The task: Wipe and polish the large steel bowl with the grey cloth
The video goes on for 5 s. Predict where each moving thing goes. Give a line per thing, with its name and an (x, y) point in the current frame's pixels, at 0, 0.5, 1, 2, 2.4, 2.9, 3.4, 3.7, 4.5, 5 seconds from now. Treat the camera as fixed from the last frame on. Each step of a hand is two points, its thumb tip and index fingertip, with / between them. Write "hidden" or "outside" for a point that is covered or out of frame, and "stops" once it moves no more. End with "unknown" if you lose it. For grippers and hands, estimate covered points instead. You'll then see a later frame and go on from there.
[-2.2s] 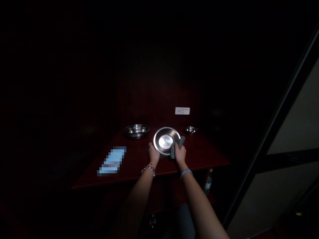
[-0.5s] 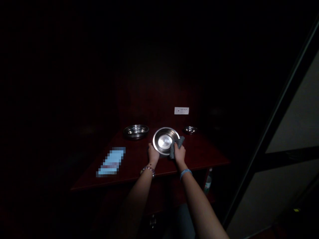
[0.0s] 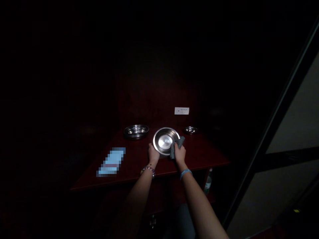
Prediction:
left hand: (157, 146)/(157, 144) (157, 146)/(157, 144) (158, 146)/(157, 144) (158, 145)/(156, 144) (158, 145)/(156, 144) (158, 145)/(157, 144) (157, 145)/(156, 144) (158, 145)/(156, 144) (164, 144)/(161, 140) (162, 140)/(162, 142)

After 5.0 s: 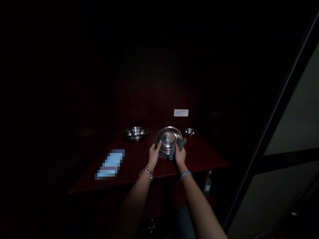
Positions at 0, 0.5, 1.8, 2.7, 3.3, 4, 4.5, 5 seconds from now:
large steel bowl: (169, 140) (169, 140) (172, 139) (168, 141) (169, 139) (171, 147) hidden hidden
grey cloth: (177, 147) (177, 147) (178, 147) (178, 146) (176, 148) (187, 140) (184, 146) (173, 150)
left hand: (161, 142)/(162, 143) (162, 142)/(163, 143) (162, 142)/(164, 142) (162, 146)/(162, 143) (167, 147)/(159, 139) (160, 141)/(163, 143) unknown
right hand: (177, 144)/(175, 146) (177, 144)/(175, 146) (178, 144)/(177, 145) (176, 145)/(176, 144) (176, 145)/(175, 146) (184, 137)/(187, 137) (190, 138)/(184, 140) (174, 146)/(173, 144)

